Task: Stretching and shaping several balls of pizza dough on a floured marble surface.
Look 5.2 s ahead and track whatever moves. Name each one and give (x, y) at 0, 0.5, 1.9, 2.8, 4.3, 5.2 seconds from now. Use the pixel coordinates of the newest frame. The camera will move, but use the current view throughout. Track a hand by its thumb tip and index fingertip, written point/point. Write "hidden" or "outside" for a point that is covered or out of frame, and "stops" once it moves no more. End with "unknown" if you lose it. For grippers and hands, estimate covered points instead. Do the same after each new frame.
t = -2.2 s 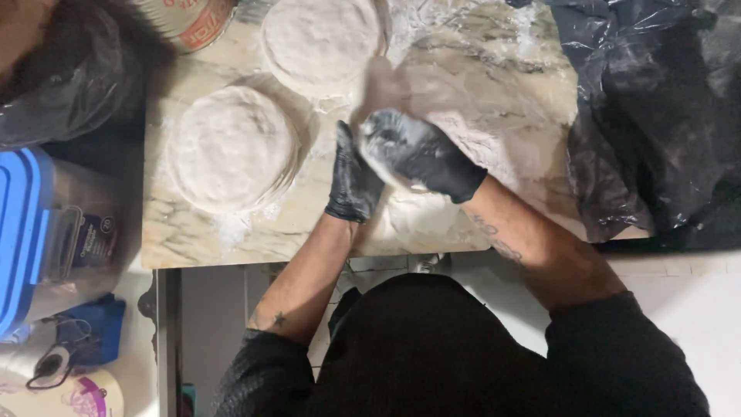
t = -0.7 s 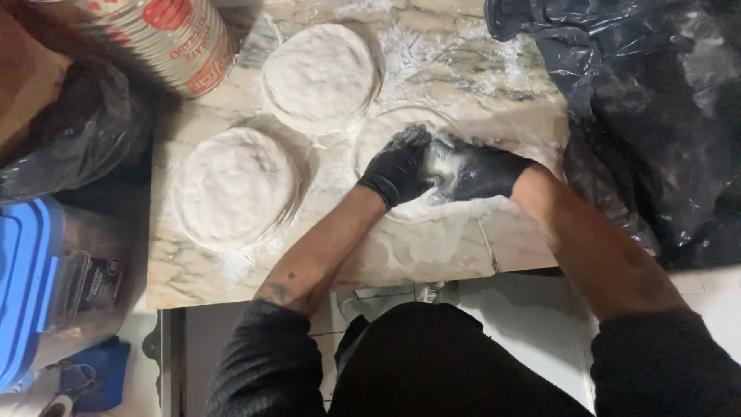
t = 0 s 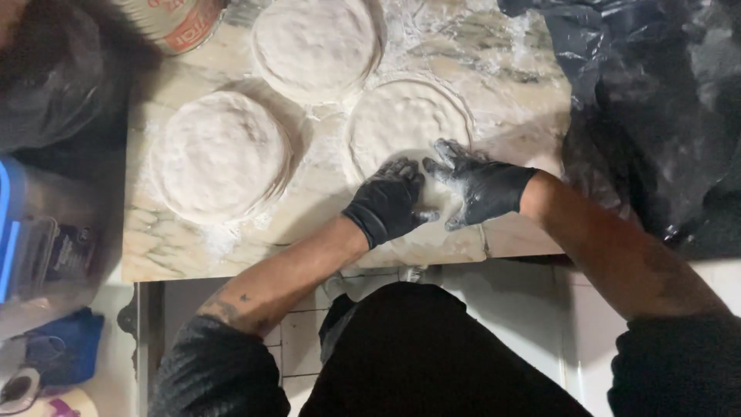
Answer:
stack of pizza dough discs: (316, 44) (316, 44) (309, 16) outside (362, 42) (362, 42)
stack of pizza dough discs: (222, 156) (222, 156) (222, 156) (222, 156) (151, 170) (284, 105)
left hand: (435, 220)/(421, 168) (374, 141)/(350, 127) outside/(242, 0) outside (172, 137)/(177, 119) (341, 174)/(320, 137)
right hand: (455, 231)/(427, 159) (455, 151)/(461, 115) outside (476, 12)/outside (252, 104)/(253, 83) (358, 198)/(327, 131)

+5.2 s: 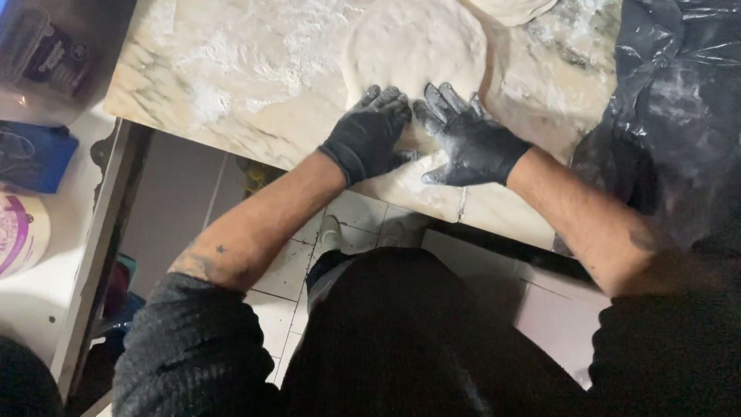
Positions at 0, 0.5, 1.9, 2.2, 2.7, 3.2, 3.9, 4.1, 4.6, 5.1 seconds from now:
stack of pizza dough discs: (417, 60) (396, 70) (426, 134) (432, 135) (428, 139) (431, 121) (418, 65) (405, 57) (403, 54) (399, 74)
left hand: (419, 149)/(409, 102) (427, 141)/(405, 110) (344, 90)/(359, 67) (356, 89)/(370, 63) (344, 93)/(363, 60) (360, 89)/(359, 56) (399, 151)/(385, 117) (410, 144)/(389, 128) (436, 97)/(429, 72) (441, 63)/(436, 32)
right hand: (427, 178)/(420, 98) (429, 168)/(434, 95) (387, 157)/(400, 69) (377, 162)/(390, 77) (372, 198)/(364, 108) (411, 220)/(380, 138) (431, 203)/(414, 118) (429, 188)/(437, 125) (445, 158)/(445, 111) (439, 132)/(448, 80)

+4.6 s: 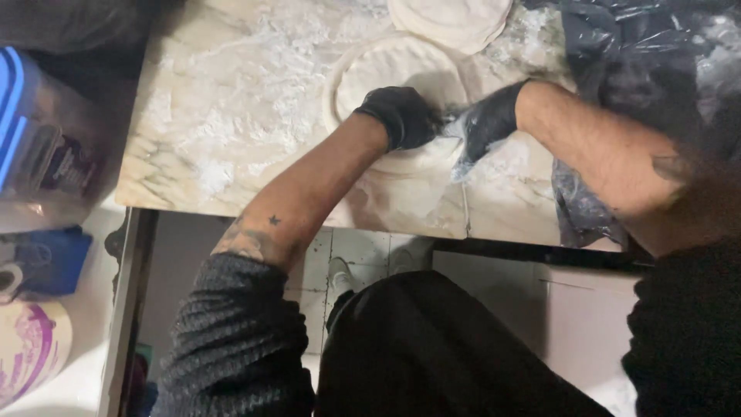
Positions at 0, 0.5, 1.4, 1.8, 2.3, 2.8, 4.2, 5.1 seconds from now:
stack of pizza dough discs: (397, 98) (397, 117) (402, 101) (410, 115) (415, 112) (403, 122) (391, 68) (351, 134)
left hand: (439, 127)/(425, 108) (435, 99)/(424, 75) (438, 168)/(432, 131) (421, 149)/(400, 121) (422, 116)/(396, 96) (361, 94)/(333, 77) (349, 46)/(330, 51) (337, 211)/(339, 185)
right hand: (460, 182)/(446, 141) (447, 160)/(442, 115) (487, 196)/(448, 131) (457, 186)/(444, 131) (428, 138)/(421, 91) (449, 112)/(458, 83) (447, 53)/(450, 33) (423, 184)/(397, 159)

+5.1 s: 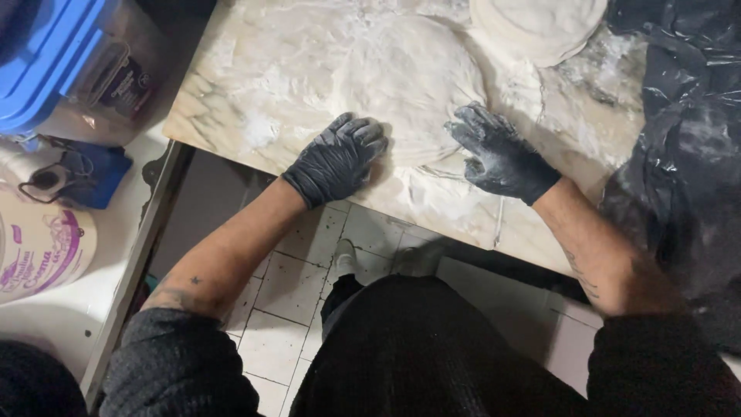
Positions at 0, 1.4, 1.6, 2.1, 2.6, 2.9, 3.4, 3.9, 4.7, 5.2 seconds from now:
stack of pizza dough discs: (410, 90) (422, 123) (424, 112) (420, 101) (419, 96) (423, 89) (414, 76) (413, 96) (398, 80) (393, 71)
left hand: (375, 169)/(383, 143) (427, 83)/(422, 70) (427, 75)/(422, 58) (393, 84)/(382, 68) (374, 104)/(361, 105) (383, 132)/(361, 126) (408, 159)/(396, 136) (432, 109)/(411, 70) (432, 108)/(428, 61) (433, 138)/(420, 109)
right hand: (471, 163)/(451, 129) (413, 130)/(420, 69) (411, 133)/(423, 66) (444, 138)/(457, 69) (481, 153)/(481, 105) (488, 167)/(486, 113) (453, 191)/(434, 121) (430, 144)/(429, 78) (442, 132)/(439, 73) (455, 148)/(454, 103)

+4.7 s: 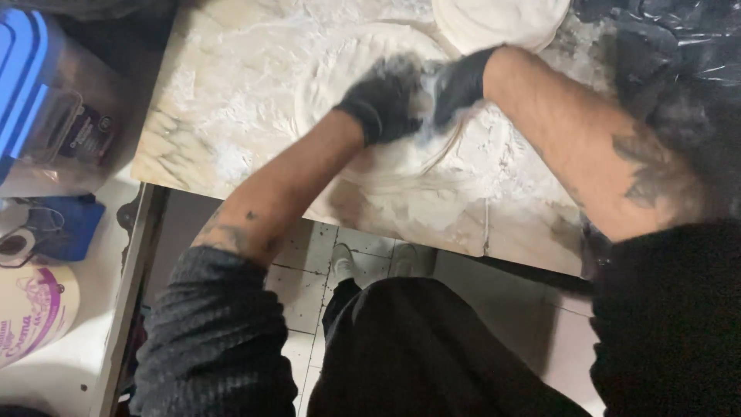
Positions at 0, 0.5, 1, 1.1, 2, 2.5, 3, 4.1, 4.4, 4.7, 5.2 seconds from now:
stack of pizza dough discs: (380, 102) (374, 94) (396, 97) (402, 104) (445, 147) (425, 123) (406, 108) (375, 57) (398, 60) (417, 86) (431, 112)
left hand: (423, 129)/(410, 77) (431, 163)/(410, 131) (406, 201)/(394, 168) (412, 199)/(389, 168) (415, 150)/(391, 119) (418, 99)/(398, 77) (438, 85)/(418, 45) (432, 174)/(425, 98) (430, 186)/(419, 130) (411, 174)/(388, 142) (437, 128)/(423, 83)
right hand: (436, 151)/(422, 88) (454, 168)/(443, 118) (457, 219)/(409, 145) (456, 221)/(413, 146) (429, 172)/(394, 96) (421, 123)/(418, 76) (432, 104)/(450, 77) (475, 165)/(432, 89) (473, 192)/(434, 122) (461, 181)/(433, 112) (436, 155)/(431, 87)

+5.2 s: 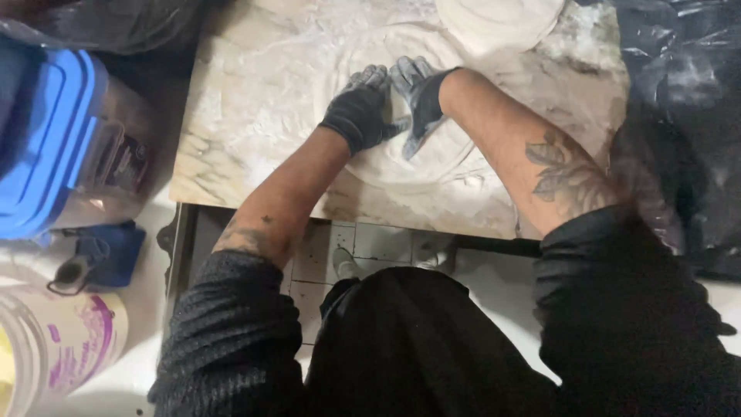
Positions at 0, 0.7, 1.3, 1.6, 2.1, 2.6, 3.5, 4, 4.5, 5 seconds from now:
stack of pizza dough discs: (401, 107) (387, 114) (390, 107) (406, 106) (410, 112) (415, 109) (401, 71) (389, 110) (391, 99) (391, 97)
left hand: (405, 121)/(390, 81) (402, 146)/(364, 82) (393, 94)/(378, 55) (375, 64)/(360, 43) (385, 71)/(369, 64) (389, 75)/(380, 75) (365, 92)/(361, 64) (355, 179)/(361, 157) (378, 156)/(375, 156) (401, 124)/(388, 116)
right hand: (408, 147)/(402, 85) (386, 107)/(396, 70) (388, 101)/(386, 52) (420, 75)/(426, 46) (441, 69)/(456, 72) (444, 73)/(448, 75) (444, 88)/(449, 57) (438, 181)/(427, 150) (425, 158)/(423, 135) (427, 156)/(425, 144)

